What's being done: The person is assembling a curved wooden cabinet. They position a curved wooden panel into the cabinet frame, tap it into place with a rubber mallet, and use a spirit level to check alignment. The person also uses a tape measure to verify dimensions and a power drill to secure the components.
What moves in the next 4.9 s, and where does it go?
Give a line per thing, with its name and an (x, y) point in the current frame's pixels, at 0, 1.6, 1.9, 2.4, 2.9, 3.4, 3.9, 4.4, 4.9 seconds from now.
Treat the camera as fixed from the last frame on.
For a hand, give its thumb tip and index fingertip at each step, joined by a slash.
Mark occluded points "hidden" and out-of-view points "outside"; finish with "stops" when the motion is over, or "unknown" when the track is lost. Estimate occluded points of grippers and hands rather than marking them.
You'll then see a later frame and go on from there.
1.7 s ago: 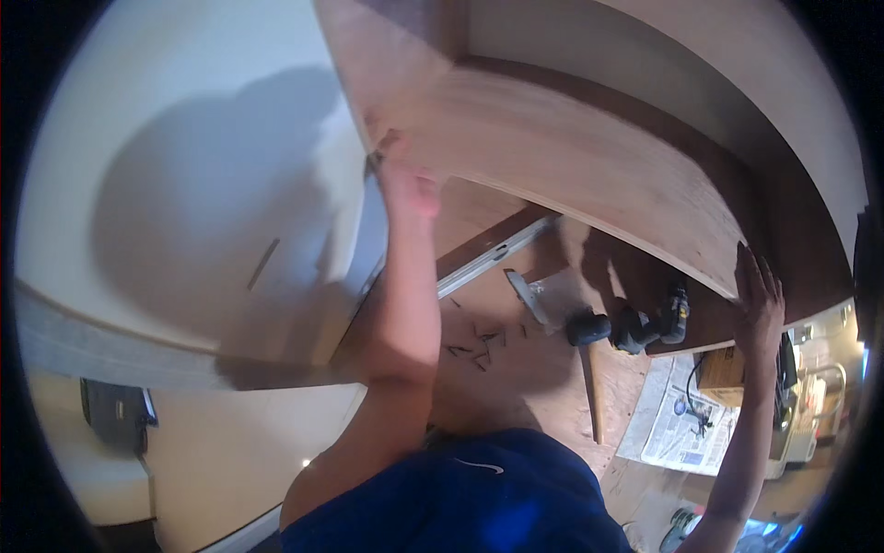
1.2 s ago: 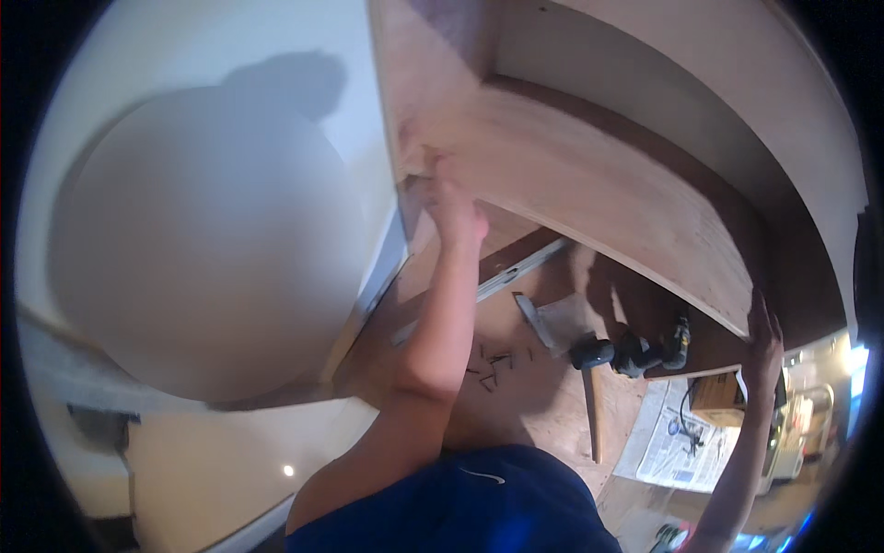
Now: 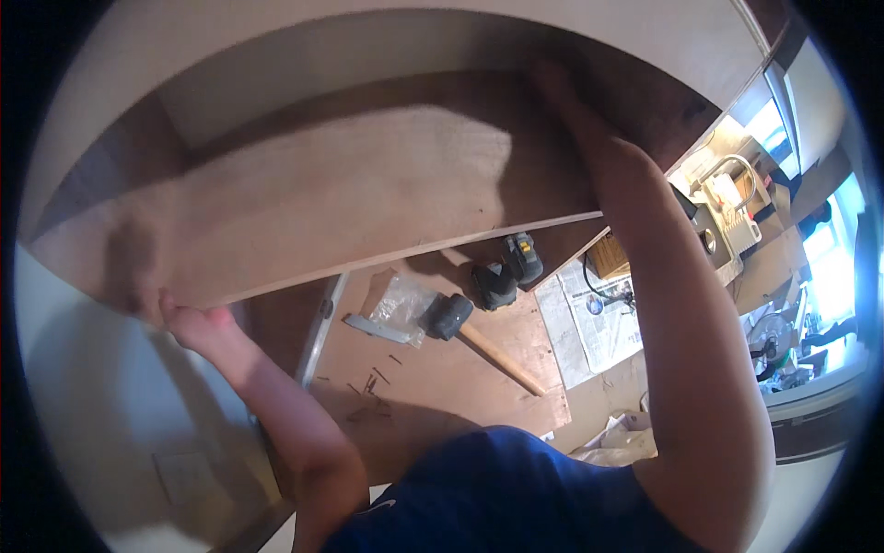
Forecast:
plywood shelf panel: (380, 187) (310, 114) (309, 35) (359, 150) (346, 179) (292, 192) (283, 202) (257, 211) (275, 204)
left hand: (159, 289)/(163, 262) (116, 280)/(143, 262) (113, 269)/(140, 271) (132, 290)/(153, 258) (179, 278)/(175, 268) (174, 290)/(170, 278) stops

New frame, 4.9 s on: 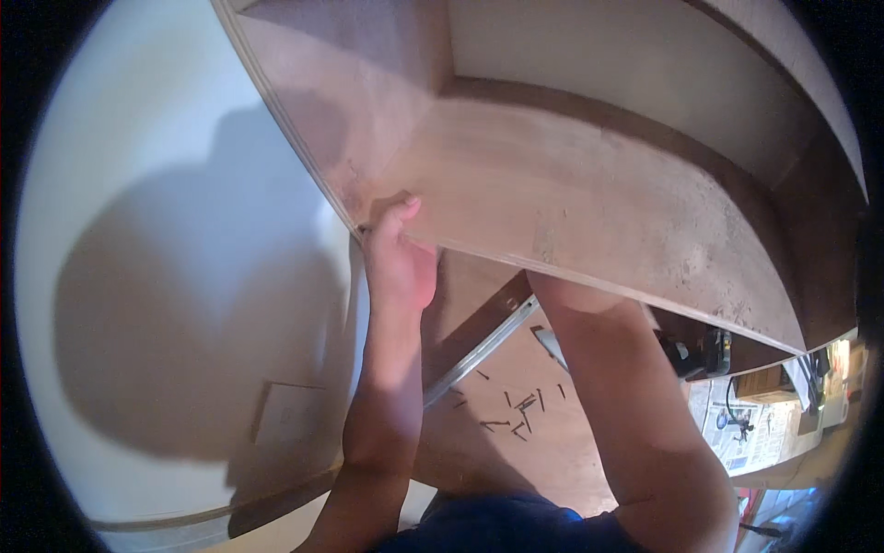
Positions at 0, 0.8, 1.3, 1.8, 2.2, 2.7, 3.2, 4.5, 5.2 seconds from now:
plywood shelf panel: (587, 194) (645, 219) (642, 217) (594, 80) (649, 160) (653, 219) (644, 222) (644, 216) (602, 72)
left hand: (411, 203)/(410, 192) (372, 187)/(383, 169) (417, 172)/(426, 149) (399, 155)/(427, 152) (407, 166)/(429, 147) (437, 205)/(442, 180) (434, 208)/(443, 203) (410, 183)/(423, 163) (378, 185)/(382, 168)
right hand: (561, 240)/(551, 219) (556, 447)/(558, 428) (831, 339)/(831, 320) (793, 377)/(795, 369) (816, 374)/(813, 368) (778, 162)/(776, 157) (774, 173)/(770, 165) (755, 429)/(739, 442) (649, 485)/(653, 485)

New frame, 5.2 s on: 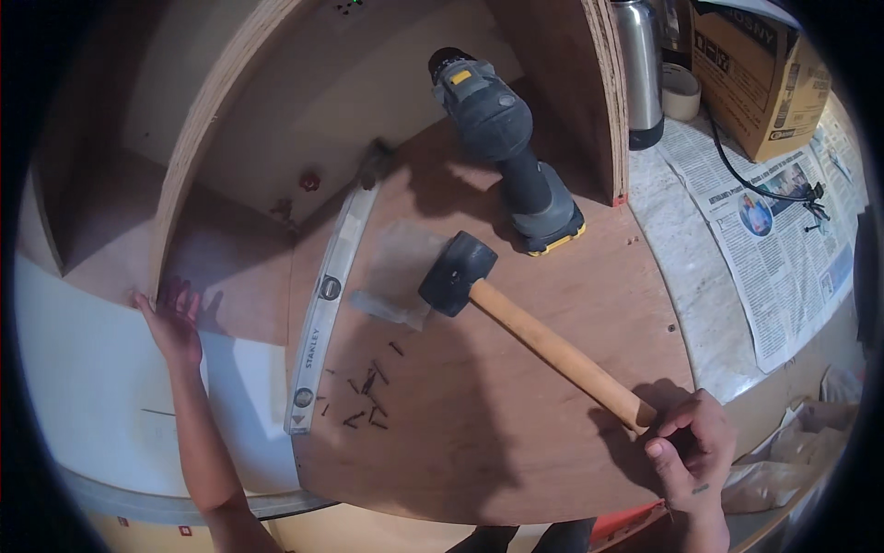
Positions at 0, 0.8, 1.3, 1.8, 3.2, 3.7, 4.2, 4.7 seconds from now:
plywood shelf panel: (221, 86) (267, 118) (187, 175) (240, 156) (356, 122) (340, 102) (246, 86) (229, 86)
rubber mallet with wooden handle: (518, 318) (518, 318) (518, 318) (518, 318) (518, 318) (505, 311) (638, 268) (741, 546)
left hand: (139, 296)/(163, 279) (167, 315)/(177, 298) (164, 298)/(190, 286) (184, 308)/(196, 296) (164, 300)/(178, 290) (154, 293)/(179, 272) (186, 185)/(237, 159) (192, 174)/(228, 151)
right hand: (641, 445)/(667, 434) (718, 397)/(723, 378) (241, 290)/(260, 286) (231, 277)/(230, 250) unknown

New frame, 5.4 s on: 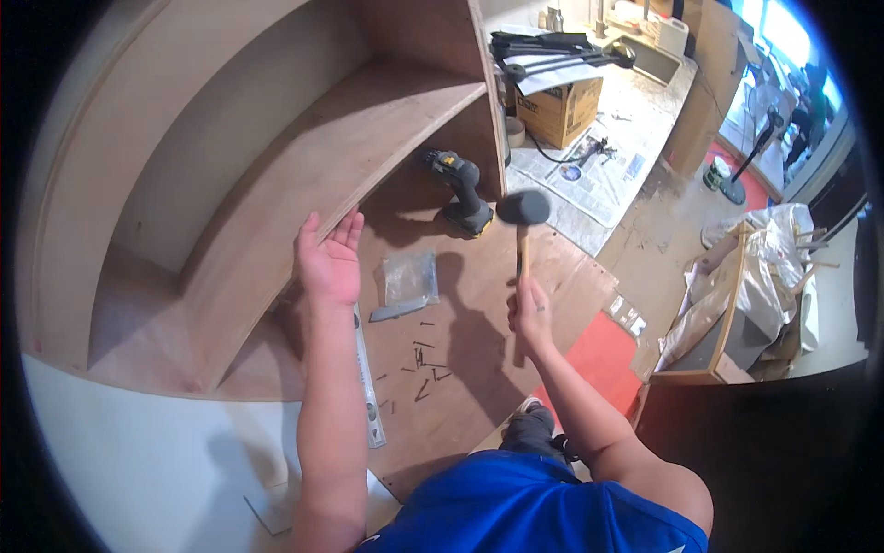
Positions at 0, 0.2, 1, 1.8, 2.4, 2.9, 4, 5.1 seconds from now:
plywood shelf panel: (318, 173) (292, 208) (279, 218) (253, 245) (247, 242) (302, 192) (285, 217) (287, 205)
rubber mallet with wooden handle: (524, 252) (498, 283) (495, 286) (495, 293) stops
left hand: (309, 215)/(327, 204) (301, 230)/(330, 214) (201, 368)/(207, 355) (207, 351)/(209, 345) (209, 357)/(209, 350) (289, 243)/(306, 222) (209, 357)/(220, 335) (198, 352)/(207, 341)
right hand: (522, 276)/(511, 289) (519, 306)/(529, 305) (524, 290)/(512, 269) (306, 218)/(294, 229) (309, 216)/(297, 229) (463, 82)/(448, 93) (379, 265)/(375, 266) (481, 281)/(475, 262)

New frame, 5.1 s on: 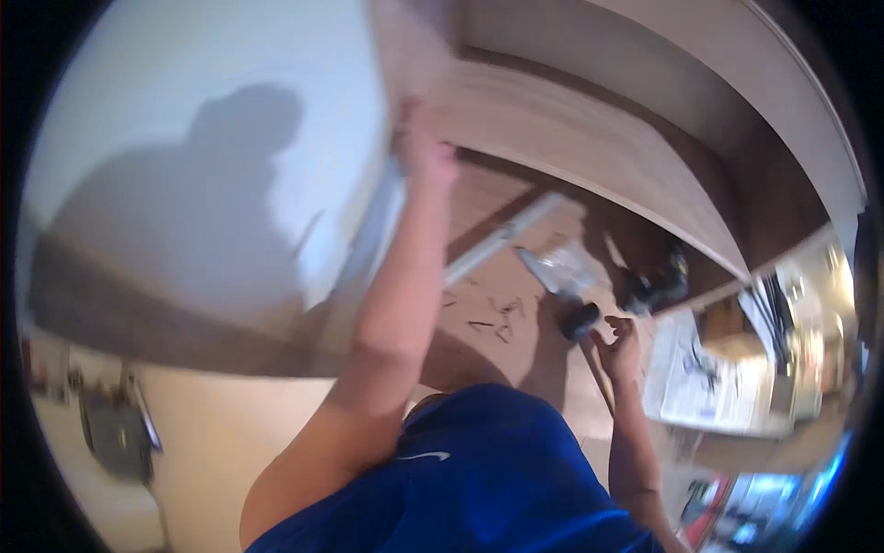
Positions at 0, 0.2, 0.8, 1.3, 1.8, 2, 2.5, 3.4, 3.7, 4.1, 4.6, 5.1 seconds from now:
plywood shelf panel: (594, 141) (588, 151) (606, 143) (613, 147) (611, 145) (606, 140) (607, 140) (582, 138) (566, 124) (574, 128) (569, 126) (566, 124)
rubber mallet with wooden handle: (588, 348) (574, 339) (692, 301) (689, 308) (696, 306) (696, 296) (697, 298) (643, 363) (580, 335) (456, 216) (435, 187) (437, 163)
left hand: (416, 102)/(419, 104) (374, 110)/(385, 104) (366, 98)/(376, 92) (373, 96)/(387, 91) (367, 96)/(378, 92) (358, 95)/(368, 90) (360, 94)/(371, 88) (406, 131)/(423, 125) (405, 138)/(417, 130) (449, 134)/(442, 122) (454, 134)/(462, 136) (479, 158)/(470, 144)
right hand: (591, 331)/(602, 319) (582, 357)/(587, 347) (683, 304)/(666, 297) (684, 302)/(666, 296) (688, 297)/(670, 292) (691, 295)/(671, 292) (690, 296)/(671, 295) (650, 365)/(630, 369) (581, 343)/(571, 353) (471, 233)/(476, 204) (455, 200)/(452, 167) (457, 180)/(457, 151)

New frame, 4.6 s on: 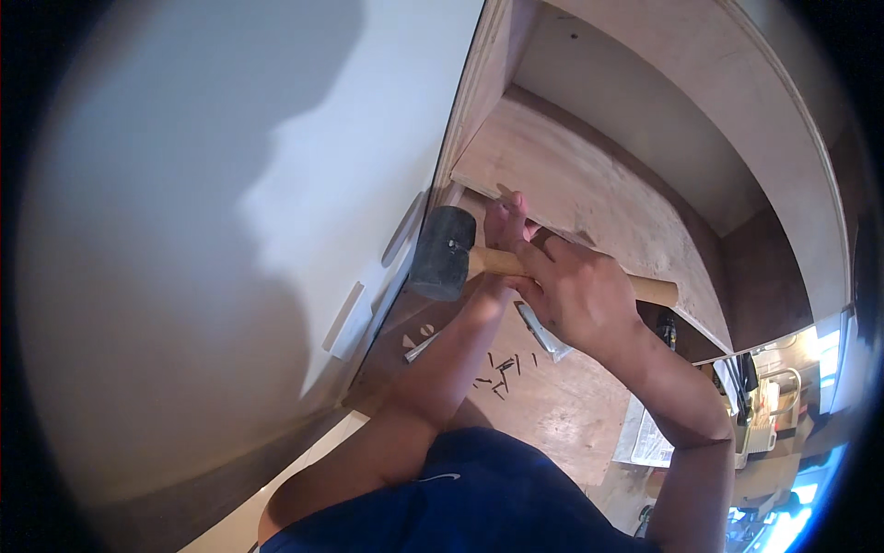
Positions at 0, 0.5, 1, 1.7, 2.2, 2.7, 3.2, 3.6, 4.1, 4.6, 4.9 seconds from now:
plywood shelf panel: (608, 194) (599, 187) (602, 187) (602, 192) (626, 198) (633, 213) stops
rubber mallet with wooden handle: (504, 263) (505, 229) (506, 249) (516, 306) (548, 417) (549, 439) (553, 425) stops
left hand: (518, 193)/(519, 193) (529, 219)/(516, 196) (535, 209)/(518, 202) (519, 191)/(508, 185) (441, 175)/(450, 172) (434, 171)/(436, 162) (428, 174)/(426, 159) (425, 165)/(417, 169) (405, 184)/(400, 181) (420, 165)/(411, 158) (414, 164)/(411, 156)
right hand: (522, 281)/(526, 243) (523, 254)/(528, 220) (527, 268)/(534, 240) (532, 326)/(542, 306) (551, 426)/(559, 426) (551, 449)/(556, 435) (556, 436)/(568, 412) (554, 436)/(563, 414) (554, 429)/(556, 412) (565, 428)/(561, 416) (557, 433)/(561, 414)

